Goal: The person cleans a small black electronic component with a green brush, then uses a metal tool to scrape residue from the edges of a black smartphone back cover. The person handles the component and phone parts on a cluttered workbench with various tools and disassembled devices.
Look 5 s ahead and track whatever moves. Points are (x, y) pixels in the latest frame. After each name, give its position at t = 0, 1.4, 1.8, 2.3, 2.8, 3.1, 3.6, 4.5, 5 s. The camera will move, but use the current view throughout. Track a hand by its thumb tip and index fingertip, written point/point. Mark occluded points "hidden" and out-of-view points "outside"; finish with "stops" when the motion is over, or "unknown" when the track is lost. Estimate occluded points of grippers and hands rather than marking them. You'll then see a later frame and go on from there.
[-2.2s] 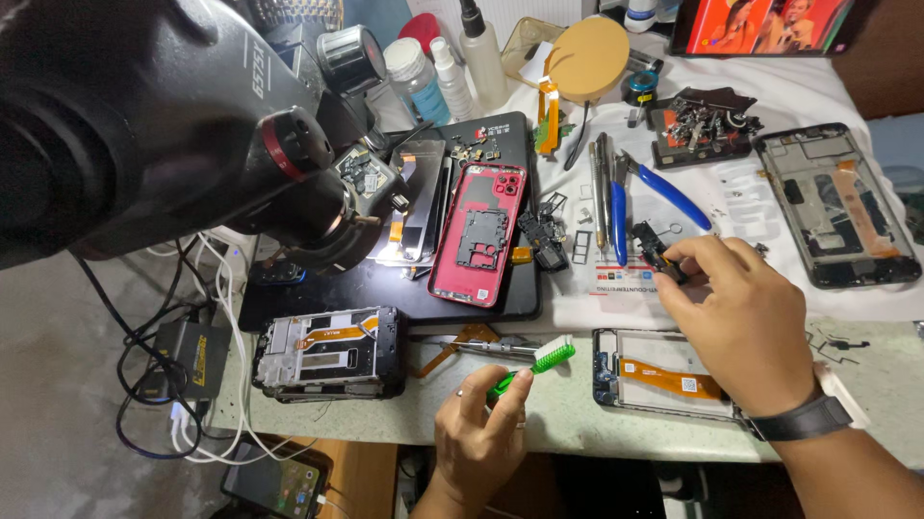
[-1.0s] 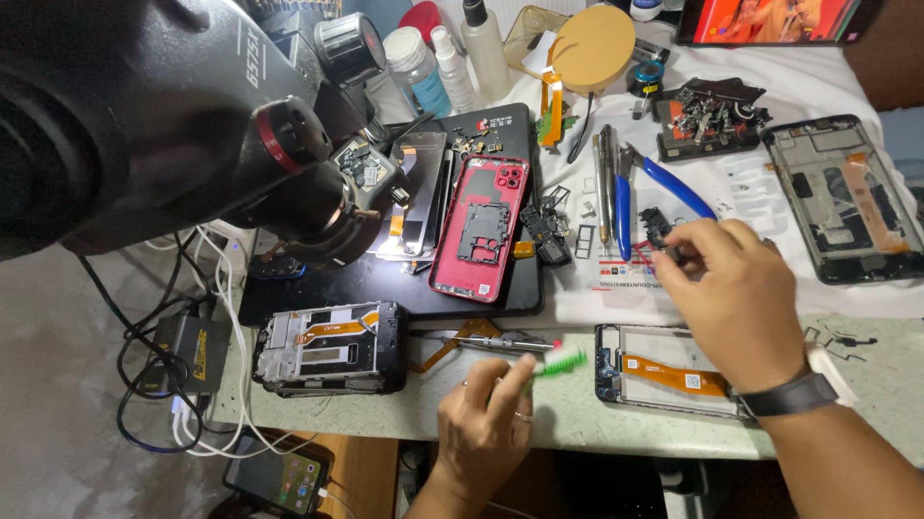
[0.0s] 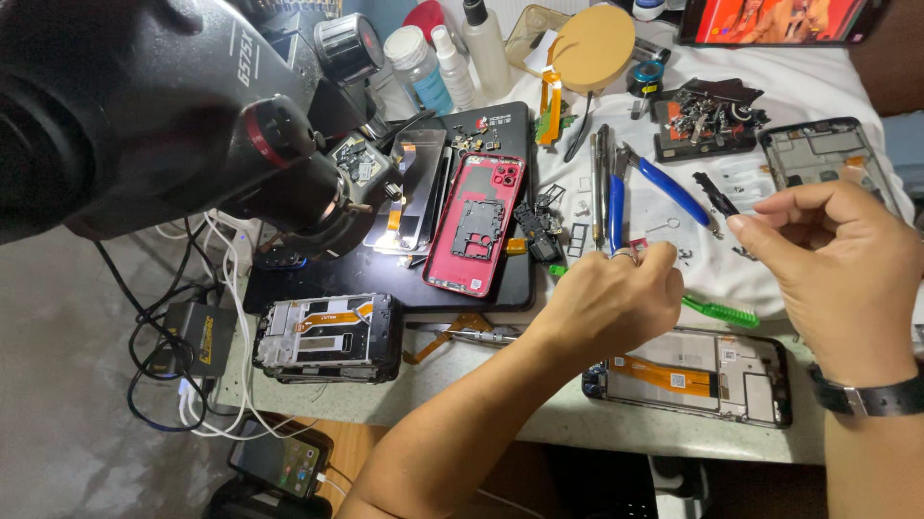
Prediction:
green toothbrush: (684, 301) (462, 294) (535, 389) (545, 389) (529, 394) (550, 391) (550, 403) (558, 410) (553, 399)
small black speaker module: (718, 198) (652, 246) stops
left hand: (662, 280)/(643, 290) (473, 318)/(464, 283) (512, 412)/(551, 375) (531, 408)/(569, 386) (515, 416)/(552, 388) (538, 432)/(571, 392) (542, 437)/(570, 394) (524, 412)/(556, 393) (516, 414)/(548, 384)
right hand: (738, 220)/(762, 215) (648, 301)/(667, 286) (630, 417)/(622, 374) (644, 439)/(626, 408) (641, 438)/(623, 408) (639, 438)/(615, 400) (636, 443)/(614, 406) (650, 449)/(618, 413) (648, 452)/(620, 415)

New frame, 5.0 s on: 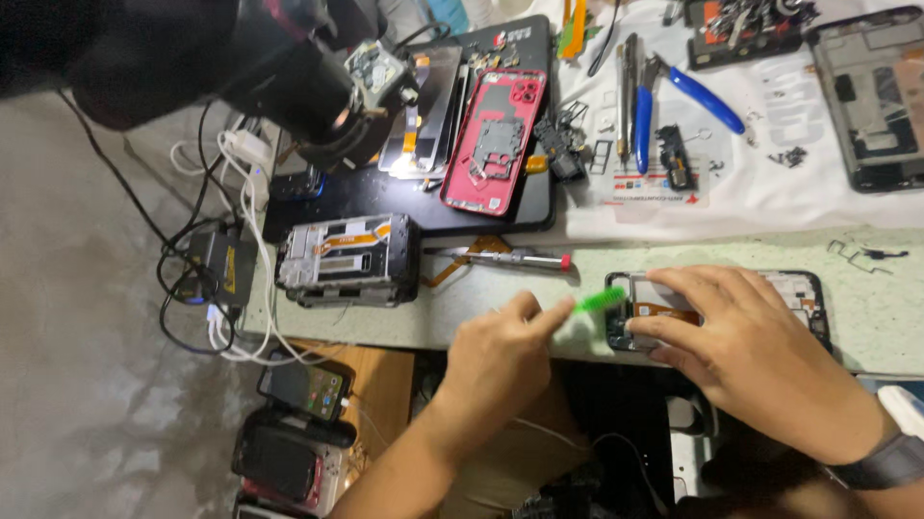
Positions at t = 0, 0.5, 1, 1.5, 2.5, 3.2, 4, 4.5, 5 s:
green toothbrush: (569, 311) (592, 329) (584, 352) (587, 327) (581, 327) (533, 327) (551, 342) (567, 348) (574, 336)
left hand: (533, 328)/(565, 297) (562, 380)/(596, 322) (573, 395)/(589, 330) (576, 382)/(590, 318) (572, 371)/(588, 314) (529, 361)/(540, 326) (525, 374)/(555, 340) (539, 366)/(560, 347) (546, 352)/(564, 329)
right hand: (665, 359)/(637, 323) (649, 363)/(628, 317) (643, 363)/(621, 318) (650, 365)/(620, 317) (649, 367)/(617, 320) (650, 370)/(642, 325) (651, 365)/(644, 326) (651, 365)/(633, 328) (650, 366)/(635, 332)

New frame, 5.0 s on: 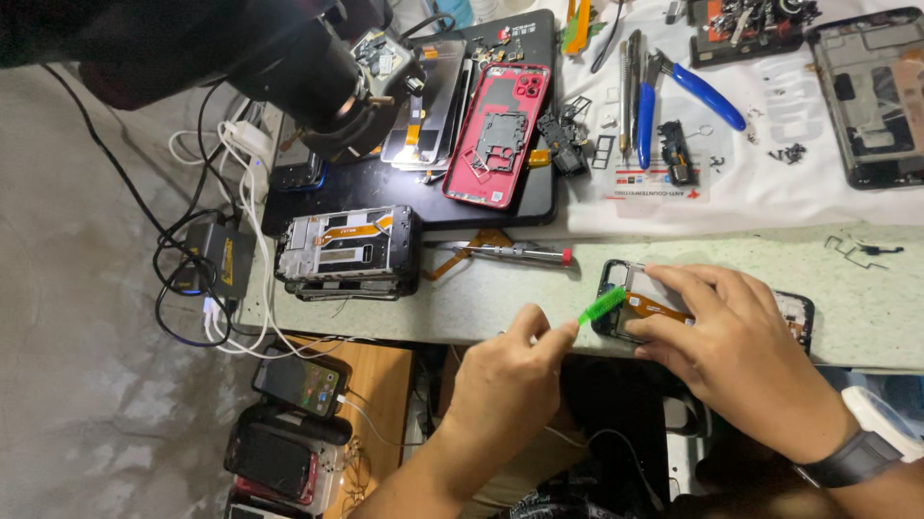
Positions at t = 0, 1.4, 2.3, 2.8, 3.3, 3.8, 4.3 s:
green toothbrush: (575, 324) (571, 312) (552, 320) (518, 330) (501, 325) (569, 317) (582, 318)
left hand: (546, 340)/(565, 317) (561, 356)/(578, 318) (536, 346)/(554, 317) (509, 366)/(531, 340) (501, 359)/(504, 330) (585, 327)/(575, 321) (588, 331)/(590, 316)
right hand: (651, 355)/(636, 321) (650, 353)/(622, 308) (653, 354)/(624, 308) (646, 356)/(622, 312) (647, 355)/(627, 303) (648, 354)/(623, 315) (647, 351)/(622, 314)

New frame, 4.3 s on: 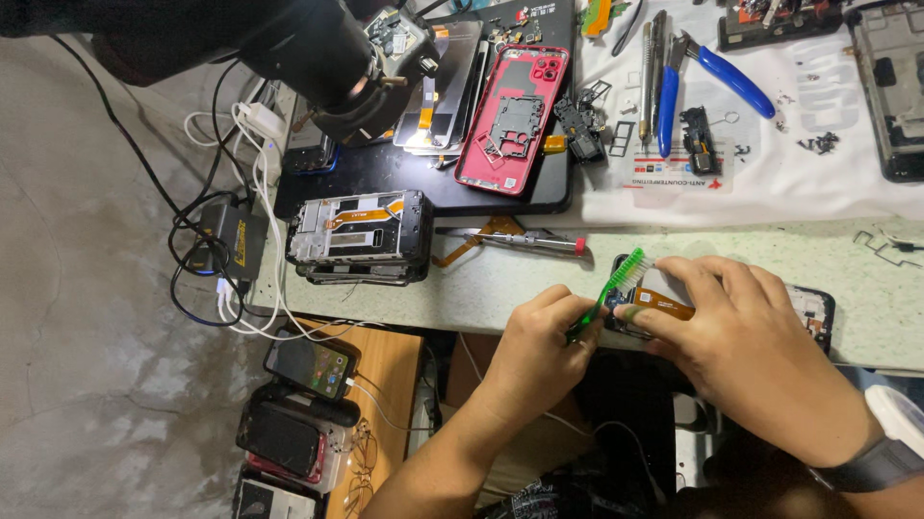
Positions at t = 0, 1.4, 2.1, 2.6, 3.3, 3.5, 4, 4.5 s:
green toothbrush: (593, 311) (542, 299) (527, 285) (571, 282) (560, 263) (562, 270) (561, 313) (606, 324)
left hand: (599, 325)/(601, 310) (567, 317)/(577, 309) (561, 284)/(550, 306) (612, 291)/(603, 305) (595, 265)/(577, 286) (598, 275)/(588, 289) (564, 334)/(573, 262) (564, 385)/(592, 305)

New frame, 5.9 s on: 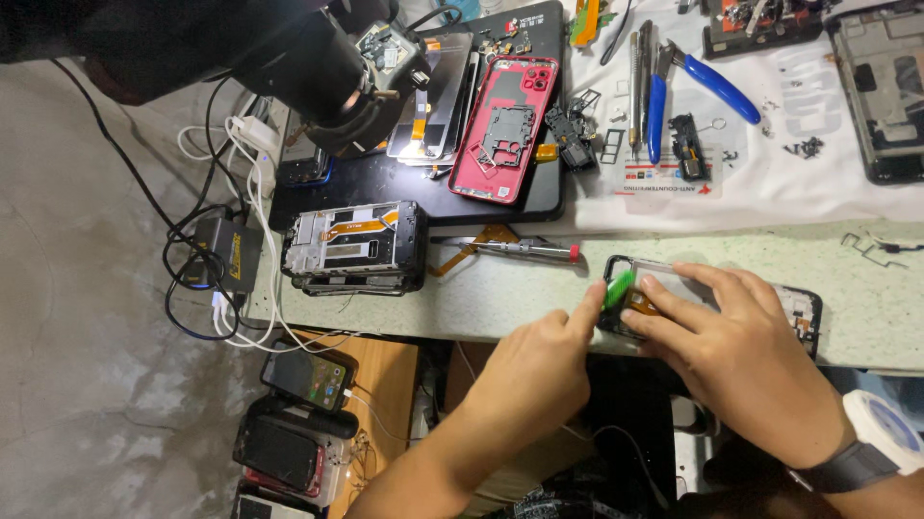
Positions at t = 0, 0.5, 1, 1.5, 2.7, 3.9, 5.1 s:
green toothbrush: (599, 308) (590, 298) (556, 319) (589, 298) (564, 303) (602, 308) (508, 287)
left hand: (564, 364)/(591, 293) (552, 349)/(581, 278) (521, 362)/(561, 294) (544, 339)/(576, 275) (553, 332)/(573, 259) (560, 349)/(597, 292) (509, 300)/(536, 271)
right hand: (653, 350)/(630, 307) (657, 350)/(627, 309) (652, 349)/(628, 308) (649, 349)/(628, 311) (657, 349)/(630, 302) (663, 346)/(616, 305) (801, 252)/(812, 228)

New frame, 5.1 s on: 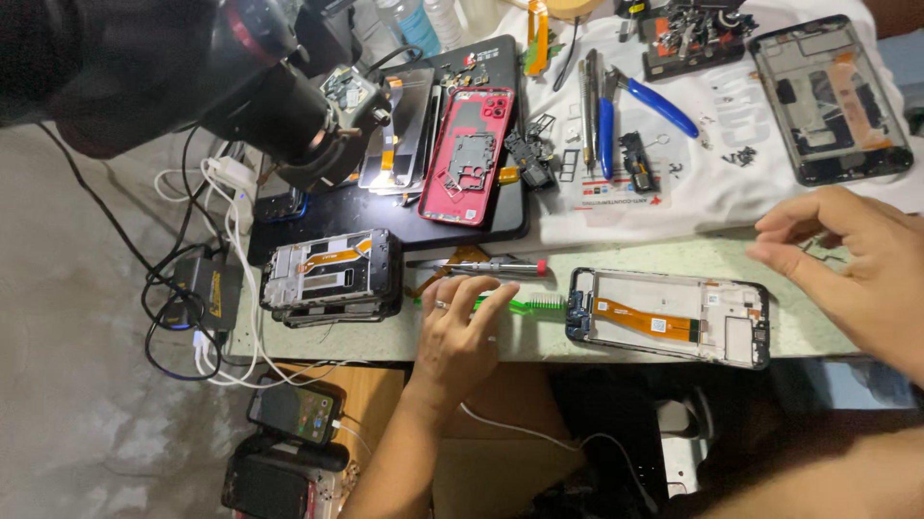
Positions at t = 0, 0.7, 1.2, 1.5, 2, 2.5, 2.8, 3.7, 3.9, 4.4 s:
green toothbrush: (488, 303) (489, 298) (493, 305) (490, 331) (503, 319) (486, 292) stops
black phone screen assembly with orange flex cable: (667, 316) (672, 312) (674, 316) (682, 326) (694, 316) (729, 295) (708, 298) (687, 214) (686, 214) (738, 218)
left hand: (490, 315)/(513, 286) (621, 353)/(629, 328) (628, 351)/(628, 338) (624, 356)/(627, 346) (506, 342)/(523, 316) (472, 306)/(482, 296) (528, 312)/(537, 288) (619, 277)/(624, 264) (616, 281)/(622, 266) (623, 318)/(621, 275)
right hand: (756, 253)/(764, 230) (740, 290)/(735, 258) (729, 286)/(740, 280) (739, 303)/(746, 301) (750, 283)/(729, 278) (788, 265)/(753, 262) (765, 265)/(738, 267) (716, 229)/(706, 222) (712, 224)/(710, 210) (733, 219)/(723, 194)

